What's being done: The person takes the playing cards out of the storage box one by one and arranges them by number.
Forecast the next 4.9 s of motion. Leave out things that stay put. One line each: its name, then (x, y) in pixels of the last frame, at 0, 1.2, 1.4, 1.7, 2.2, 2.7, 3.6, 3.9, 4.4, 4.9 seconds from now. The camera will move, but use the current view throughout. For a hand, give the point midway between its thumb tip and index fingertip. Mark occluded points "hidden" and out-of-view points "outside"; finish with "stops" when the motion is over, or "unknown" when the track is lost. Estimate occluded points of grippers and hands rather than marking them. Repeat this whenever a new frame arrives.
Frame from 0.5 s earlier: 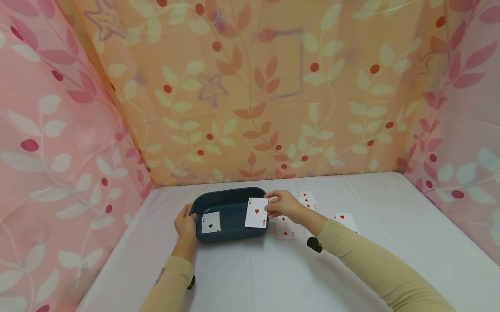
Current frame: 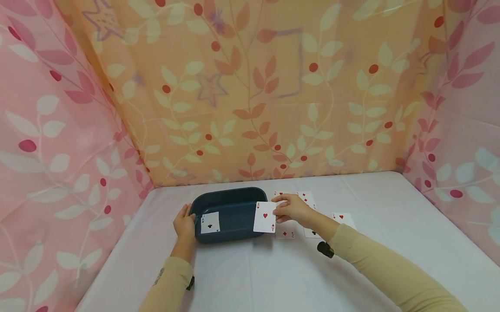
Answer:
ace of hearts playing card: (265, 217) (283, 233) (285, 236) (287, 242) (290, 251) (290, 257) (290, 259) (290, 259) (290, 259) hidden
right hand: (272, 207) (288, 222) (290, 226) (292, 232) (293, 241) (294, 246) (278, 224) (262, 213) (237, 207) (214, 220)

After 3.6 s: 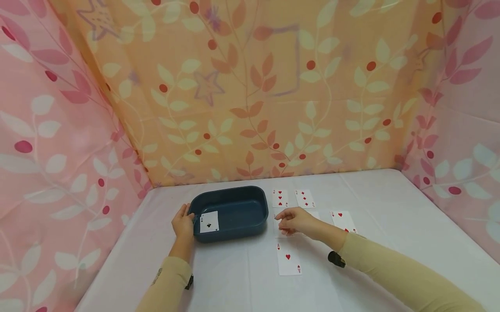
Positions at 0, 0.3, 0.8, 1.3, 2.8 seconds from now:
right hand: (276, 223) (260, 212) (235, 206) (213, 219) (216, 217)

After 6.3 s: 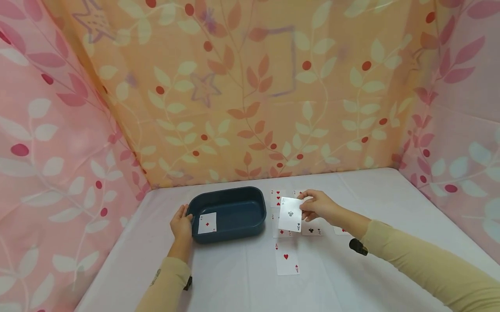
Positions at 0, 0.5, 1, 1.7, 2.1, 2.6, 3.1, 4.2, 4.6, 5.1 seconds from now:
ace of clubs playing card: (291, 214) (302, 222) (312, 238) (318, 251) (319, 253) (314, 254) stops
right hand: (299, 205) (308, 213) (317, 227) (321, 239) (323, 239) (311, 223) (277, 204) (222, 211) (212, 220) (212, 224)

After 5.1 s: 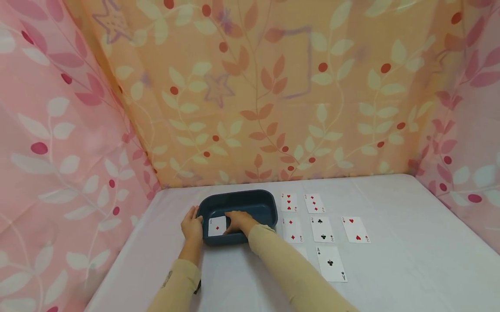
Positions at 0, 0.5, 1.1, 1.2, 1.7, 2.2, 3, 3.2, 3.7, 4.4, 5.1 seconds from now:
ace of diamonds playing card: (217, 227) (219, 227) (219, 226) (218, 226) (228, 216) (242, 213) (264, 213) (270, 213) (283, 215) (301, 217) (318, 222)
right hand: (222, 226) (225, 229) (223, 224) (222, 222) (231, 207) (247, 203) (270, 202) (276, 202) (290, 204) (308, 206) (324, 211)

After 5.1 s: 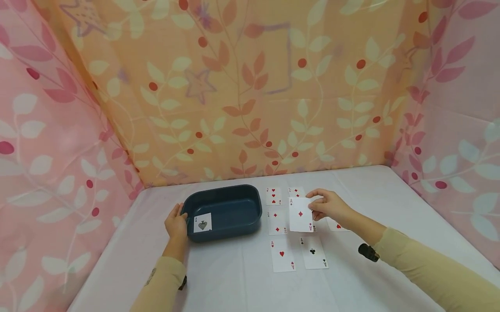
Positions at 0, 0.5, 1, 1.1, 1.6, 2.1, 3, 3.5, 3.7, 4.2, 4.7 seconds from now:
ace of diamonds playing card: (301, 214) (311, 217) (324, 224) (326, 224) (335, 236) (342, 242) (346, 249) stops
right hand: (307, 204) (317, 207) (330, 211) (332, 212) (339, 222) (346, 230) (350, 239) (343, 232) (332, 225) (296, 212) (276, 209)

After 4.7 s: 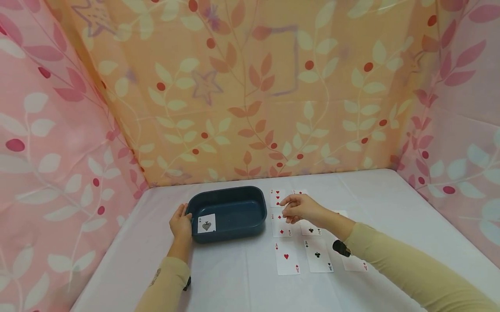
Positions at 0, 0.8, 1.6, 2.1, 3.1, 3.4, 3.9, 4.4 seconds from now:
ace of spades playing card: (206, 224) (206, 224) (206, 224) (206, 224) (209, 226) (208, 223) (211, 215) (233, 211)
right hand: (281, 211) (257, 207) (225, 211) (213, 219) (214, 225) (210, 221) (213, 206) (235, 201)

